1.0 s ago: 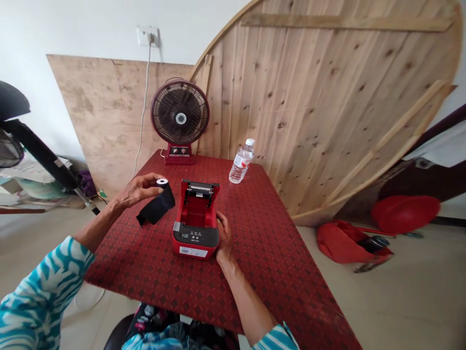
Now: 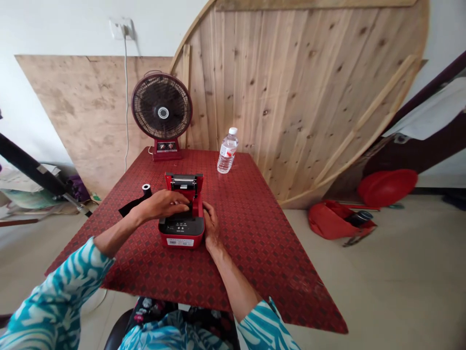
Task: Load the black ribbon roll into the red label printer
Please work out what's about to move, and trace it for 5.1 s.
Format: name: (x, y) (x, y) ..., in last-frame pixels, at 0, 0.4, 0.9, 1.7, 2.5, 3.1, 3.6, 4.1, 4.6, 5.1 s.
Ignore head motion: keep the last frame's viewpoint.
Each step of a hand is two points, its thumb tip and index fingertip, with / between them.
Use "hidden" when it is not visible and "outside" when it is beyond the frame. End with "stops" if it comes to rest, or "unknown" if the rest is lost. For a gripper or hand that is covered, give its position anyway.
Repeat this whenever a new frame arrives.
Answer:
black ribbon roll with white core: (183, 209) (183, 210) (182, 210) hidden hidden (182, 212) (184, 211) (184, 210) (152, 178) (157, 181)
left hand: (186, 210)/(189, 208) (180, 216)/(183, 219) (179, 234)/(183, 235) (169, 230)/(170, 212) (165, 217)/(168, 200) (165, 217)/(169, 199) (182, 206)/(189, 205) (184, 215)/(191, 210) (153, 176)/(153, 169) unknown
right hand: (204, 210)/(201, 202) (204, 210)/(202, 203) (209, 190)/(205, 184) (203, 206)/(202, 198) (206, 209)/(203, 201) stops

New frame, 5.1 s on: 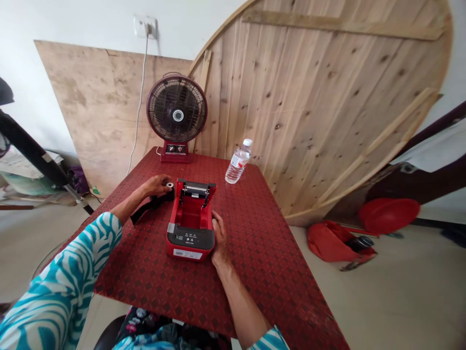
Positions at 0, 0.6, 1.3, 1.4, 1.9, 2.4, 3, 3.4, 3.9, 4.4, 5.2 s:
black ribbon roll with white core: (154, 201) (148, 197) (197, 217) (196, 219) (203, 224) (200, 223) (195, 220) hidden hidden hidden hidden
right hand: (214, 220)/(210, 212) (214, 220)/(210, 212) (213, 219)/(209, 211) (213, 219)/(209, 210) (213, 219)/(208, 210) (214, 216)/(211, 207) (223, 195)/(217, 189) (216, 209)/(212, 210) (212, 217)/(211, 209) unknown

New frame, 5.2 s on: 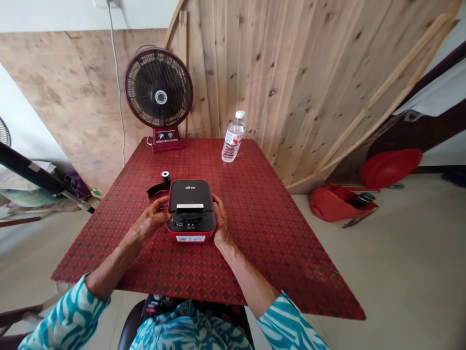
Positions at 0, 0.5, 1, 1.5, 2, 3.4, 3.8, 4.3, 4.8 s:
black ribbon roll with white core: (165, 179) (165, 179) (165, 179) (165, 179) (165, 179) (161, 175) (157, 189) (191, 204) (191, 201)
black ribbon roll with white core: hidden (189, 205) (189, 205) (189, 200) (186, 201) (142, 191) stops
left hand: (172, 215)/(174, 198) (171, 214)/(172, 198) (170, 193)/(168, 186) (186, 203)/(192, 198) (181, 205)/(186, 196) (162, 176)/(159, 173) (155, 187)/(156, 170) (191, 203)/(194, 195) (189, 201)/(196, 197)

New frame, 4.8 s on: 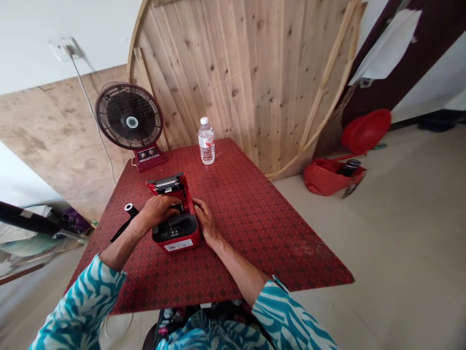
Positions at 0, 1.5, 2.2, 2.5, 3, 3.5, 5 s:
left hand: (175, 212)/(181, 206) (170, 225)/(174, 224) (170, 243)/(176, 240) (170, 246)/(176, 241) (169, 246)/(176, 241) (162, 236)/(160, 218) (157, 228)/(159, 211)
right hand: (195, 206)/(190, 200) (195, 206)/(191, 200) (195, 206)/(191, 200) (190, 185)/(188, 179) (190, 201)/(188, 199) (191, 206)/(189, 199) (197, 209)/(192, 202)

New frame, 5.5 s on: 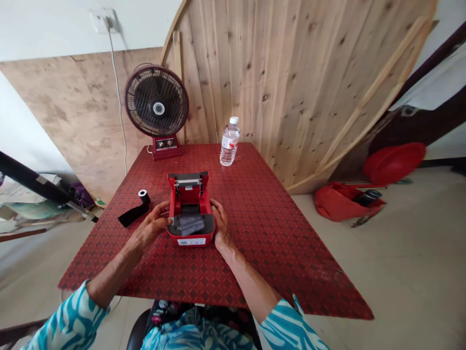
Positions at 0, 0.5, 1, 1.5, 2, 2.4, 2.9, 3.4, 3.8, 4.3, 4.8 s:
black ribbon roll with white core: (189, 209) (189, 209) (189, 206) (171, 188) (154, 178) (156, 182) stops
black ribbon roll with white core: (144, 197) (144, 197) (144, 197) (144, 197) (144, 197) (144, 197) (144, 197) (142, 201) (193, 199) (189, 203) (191, 204)
left hand: (172, 220)/(175, 202) (178, 205)/(181, 198) (192, 212)/(197, 210) (170, 187)/(170, 178) (153, 177)/(151, 175) (157, 180)/(155, 174) (146, 201)/(146, 193) (138, 204)/(143, 196) (190, 203)/(193, 193) (186, 200)/(193, 191) unknown

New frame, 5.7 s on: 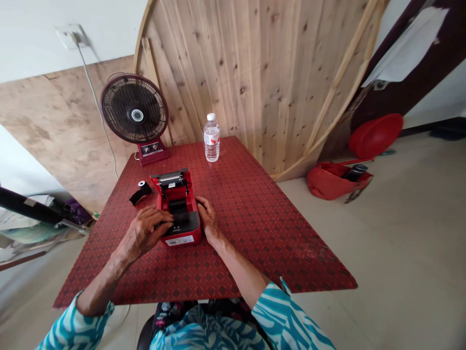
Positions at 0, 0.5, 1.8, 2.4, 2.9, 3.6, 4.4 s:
left hand: (171, 222)/(174, 223) (168, 229)/(173, 229) (162, 228)/(165, 215) (158, 218)/(158, 207) (159, 222)/(161, 207) (156, 219)/(157, 209) (177, 209)/(183, 203)
right hand: (199, 204)/(194, 198) (199, 190)/(197, 185) (196, 202)/(192, 194) stops

